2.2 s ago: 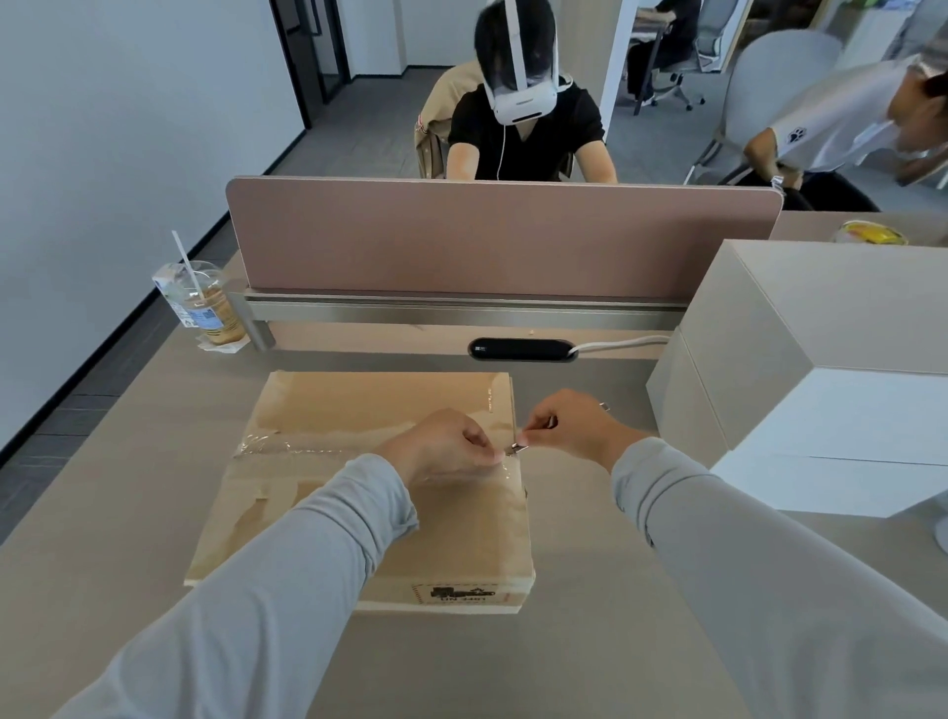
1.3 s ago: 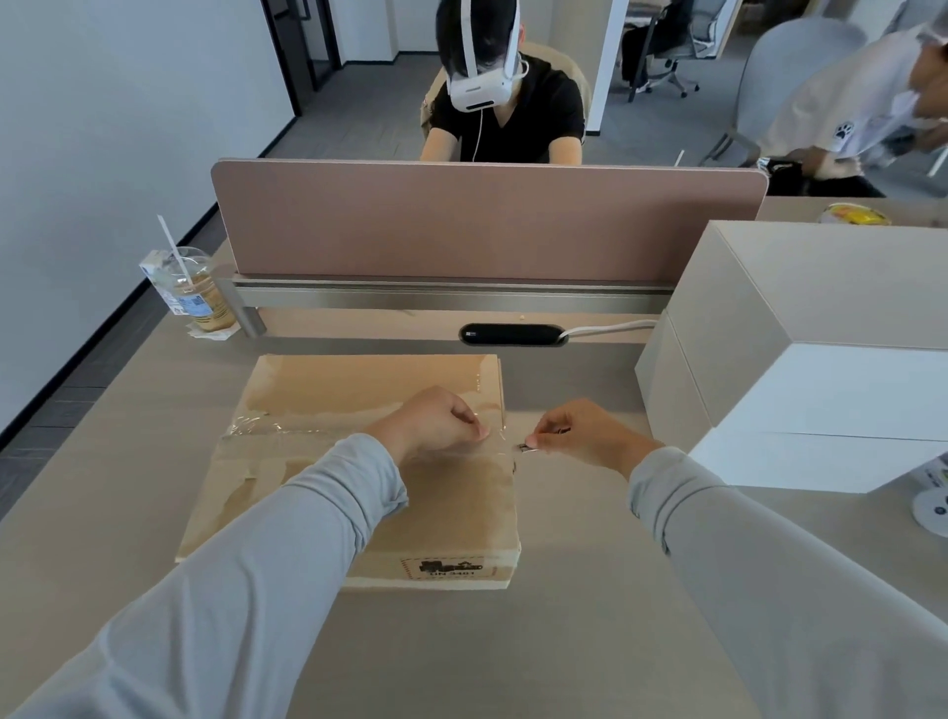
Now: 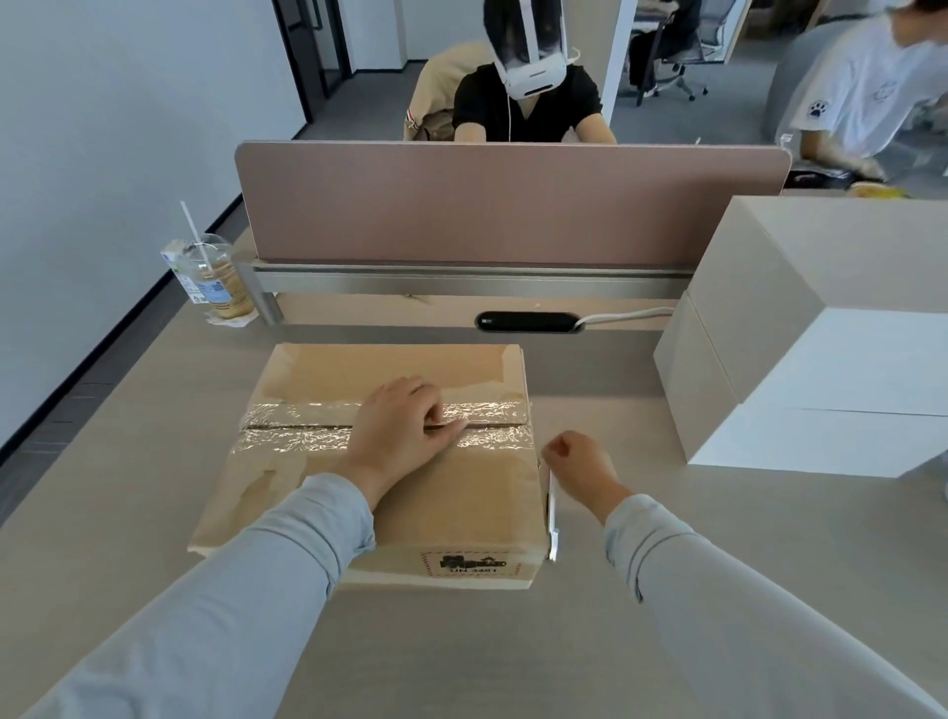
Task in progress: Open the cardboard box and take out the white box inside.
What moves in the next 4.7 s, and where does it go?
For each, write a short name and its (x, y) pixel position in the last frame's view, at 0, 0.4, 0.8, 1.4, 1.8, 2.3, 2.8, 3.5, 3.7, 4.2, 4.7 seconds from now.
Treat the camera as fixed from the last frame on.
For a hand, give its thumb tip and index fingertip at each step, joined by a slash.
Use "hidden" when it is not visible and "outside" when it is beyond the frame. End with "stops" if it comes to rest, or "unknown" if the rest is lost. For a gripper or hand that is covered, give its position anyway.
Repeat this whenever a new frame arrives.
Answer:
brown cardboard box: (385, 452) (387, 460) (385, 470) (389, 428) (374, 436) (349, 442) (275, 582) (308, 565) (303, 567) (283, 572) (271, 571)
left hand: (463, 420)/(430, 425) (416, 429)/(415, 438) (400, 438)/(391, 393) (365, 363)/(355, 324) (365, 364)/(360, 334) (350, 399)/(335, 426) (269, 432)/(259, 475) (316, 583)/(309, 534) (321, 584)/(305, 534) (316, 532)/(301, 521) (321, 526)/(327, 472)
right hand: (549, 447)/(548, 462) (515, 400)/(531, 412) (523, 341)/(520, 382) (436, 354)/(441, 322) (430, 354)/(440, 336) (427, 409)/(444, 429) (385, 427)/(437, 480) (423, 558)/(426, 532) (416, 557)/(422, 546) (368, 542)/(406, 516) (415, 526)/(407, 460)

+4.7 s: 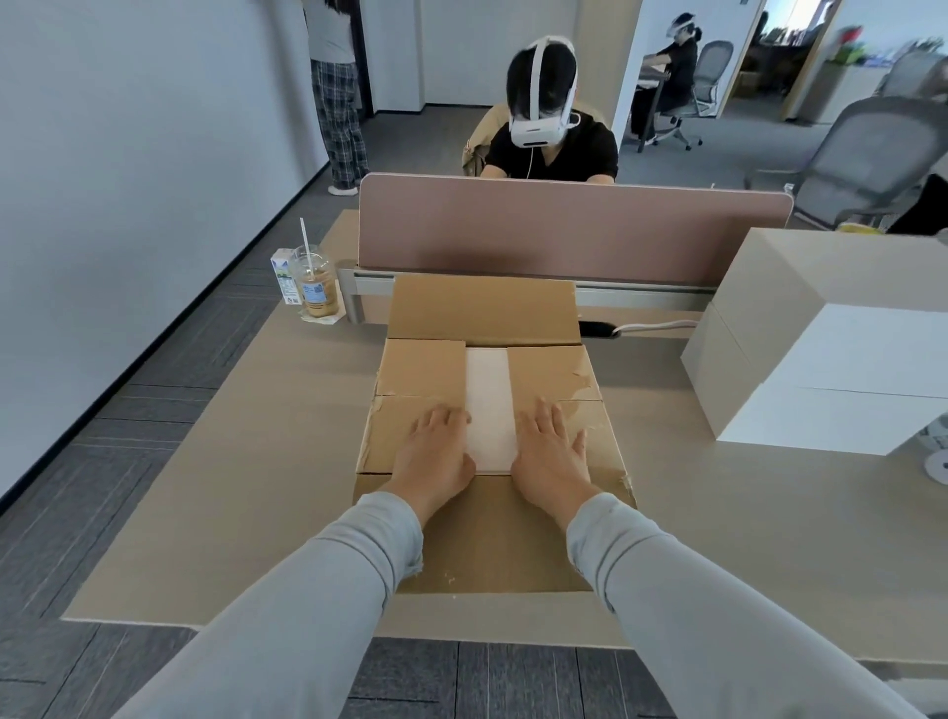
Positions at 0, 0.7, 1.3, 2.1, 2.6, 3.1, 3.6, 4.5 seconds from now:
brown cardboard box: (489, 437) (488, 440) (481, 443) (486, 444) (488, 399) stops
white box: (489, 409) (489, 409) (489, 409) (487, 414) (485, 403) (486, 359) (574, 246) (884, 236)
left hand: (466, 447)/(464, 413) (417, 428)/(396, 408) (407, 428)/(372, 404) (432, 427)/(376, 437) (412, 403)/(394, 418) (375, 284)/(391, 291) (442, 155)/(456, 171) (894, 168)/(943, 171)
right hand: (532, 451)/(520, 408) (603, 419)/(614, 391) (558, 428)/(589, 408) (562, 424)/(608, 420) (583, 406)/(587, 422) (607, 312)/(593, 328) (770, 173)/(751, 189) outside

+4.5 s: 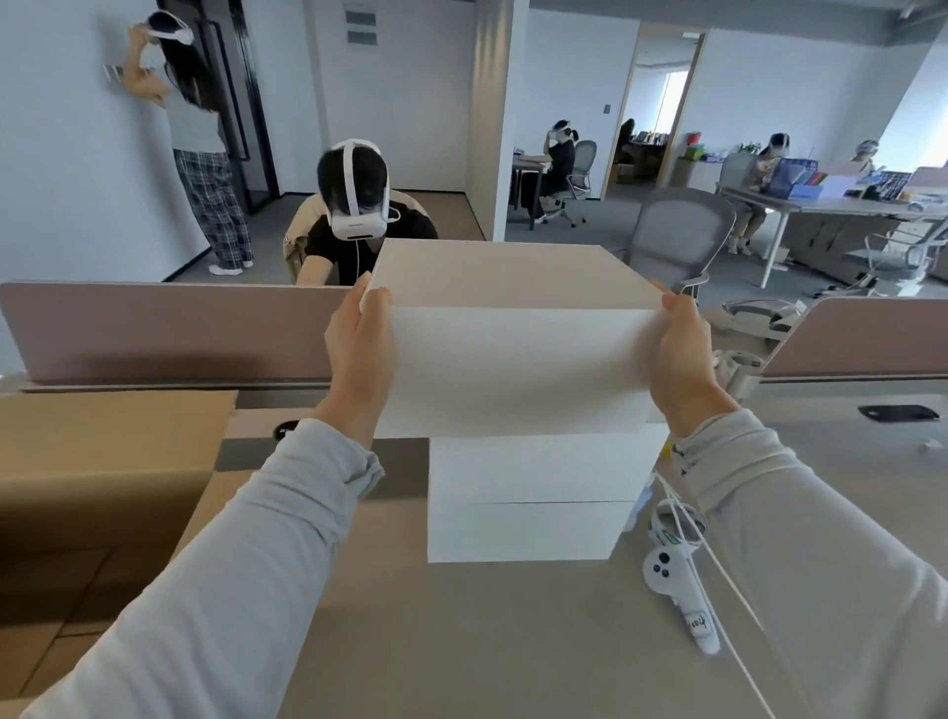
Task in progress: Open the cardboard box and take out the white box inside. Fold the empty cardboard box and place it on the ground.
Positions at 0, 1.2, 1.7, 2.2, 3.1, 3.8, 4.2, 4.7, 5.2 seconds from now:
brown cardboard box: (96, 541) (96, 541) (96, 541) (96, 541) (75, 593) (75, 599) (70, 582) (74, 583) (122, 571)
white box: (518, 341) (542, 336) (557, 319) stops
left hand: (381, 295)/(403, 302) (445, 285)/(449, 267) (380, 300)/(395, 302) outside outside outside outside outside outside
right hand: (664, 300)/(643, 290) (702, 306)/(674, 298) (590, 306)/(577, 282) (143, 459)/(113, 446) (36, 710)/(110, 659) (47, 710)/(65, 676) (92, 657)/(89, 661) (139, 643)/(134, 601) (172, 549)/(205, 499)

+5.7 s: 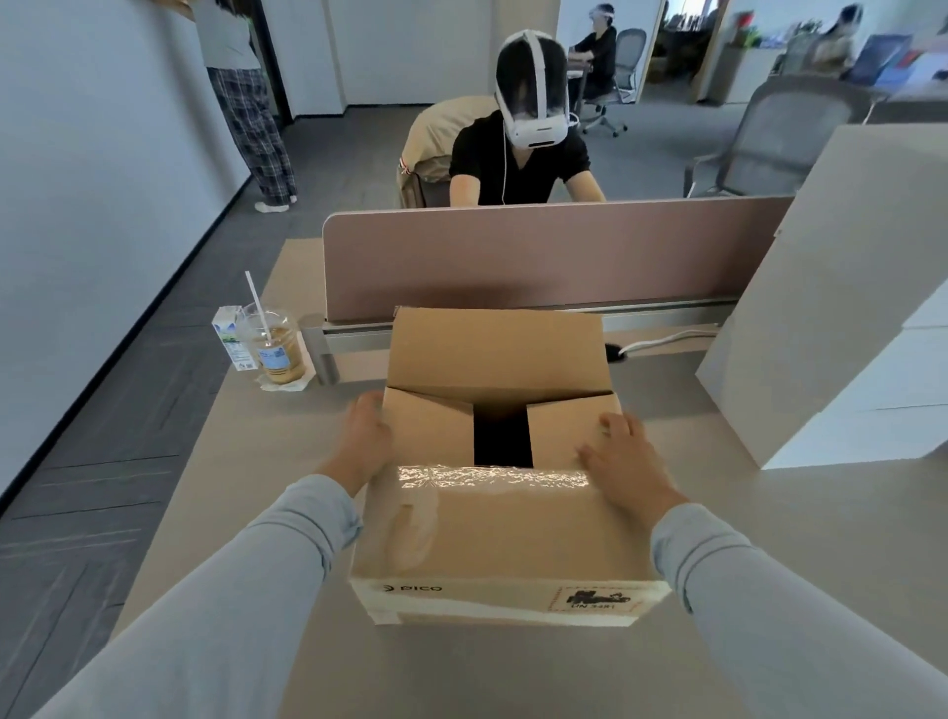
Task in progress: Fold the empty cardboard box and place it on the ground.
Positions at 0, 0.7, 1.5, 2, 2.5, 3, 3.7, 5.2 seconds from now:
brown cardboard box: (504, 482) (510, 494) (519, 489) (512, 495) (513, 495) (505, 502) (275, 680) outside
left hand: (379, 425)/(383, 397) (361, 373)/(390, 380) (445, 411)/(447, 400) (473, 428)/(453, 391) (448, 418)/(433, 393) (379, 472)/(367, 517) outside outside
right hand: (579, 446)/(601, 421) (643, 395)/(626, 400) (592, 416)/(572, 401) (553, 421)/(562, 382) (577, 408)/(578, 382) (625, 429)/(627, 456) (371, 512)/(390, 538) outside

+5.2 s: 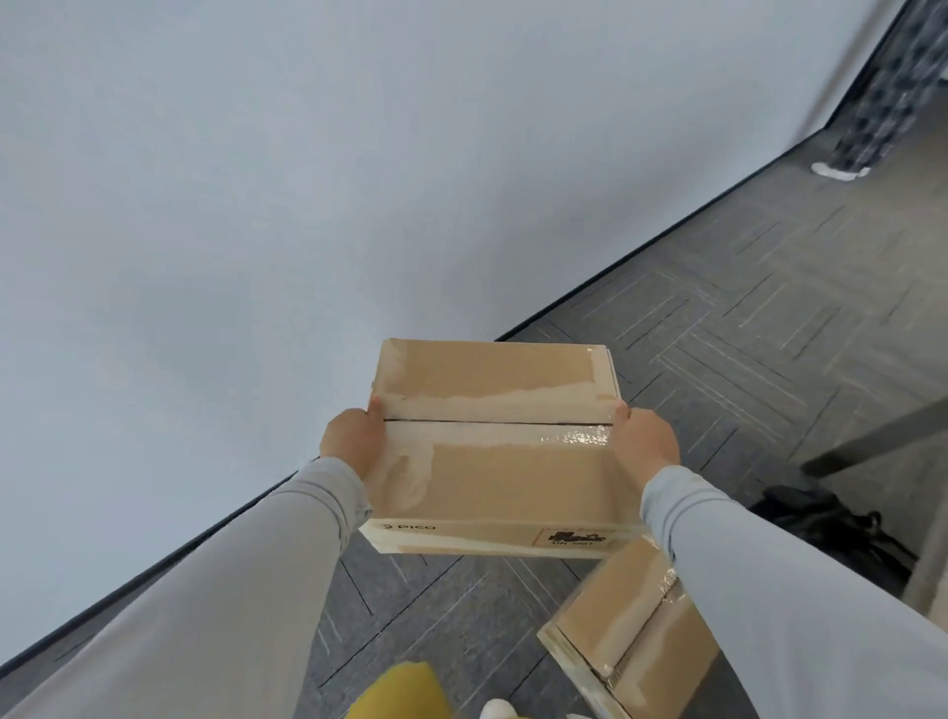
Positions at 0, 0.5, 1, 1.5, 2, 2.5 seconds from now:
brown cardboard box: (498, 442) (583, 345) (728, 423) (767, 525) (696, 587) (671, 599)
left hand: (372, 398)/(370, 444) (517, 272)/(501, 301) (704, 324)/(680, 339) (808, 433)/(773, 439) (772, 531)/(739, 520) (737, 547)/(710, 535)
right hand: (627, 401)/(621, 432) (701, 382)/(687, 403) (838, 522)/(799, 534) (794, 648)/(753, 640) (661, 681)/(642, 653) (639, 684)/(626, 683)

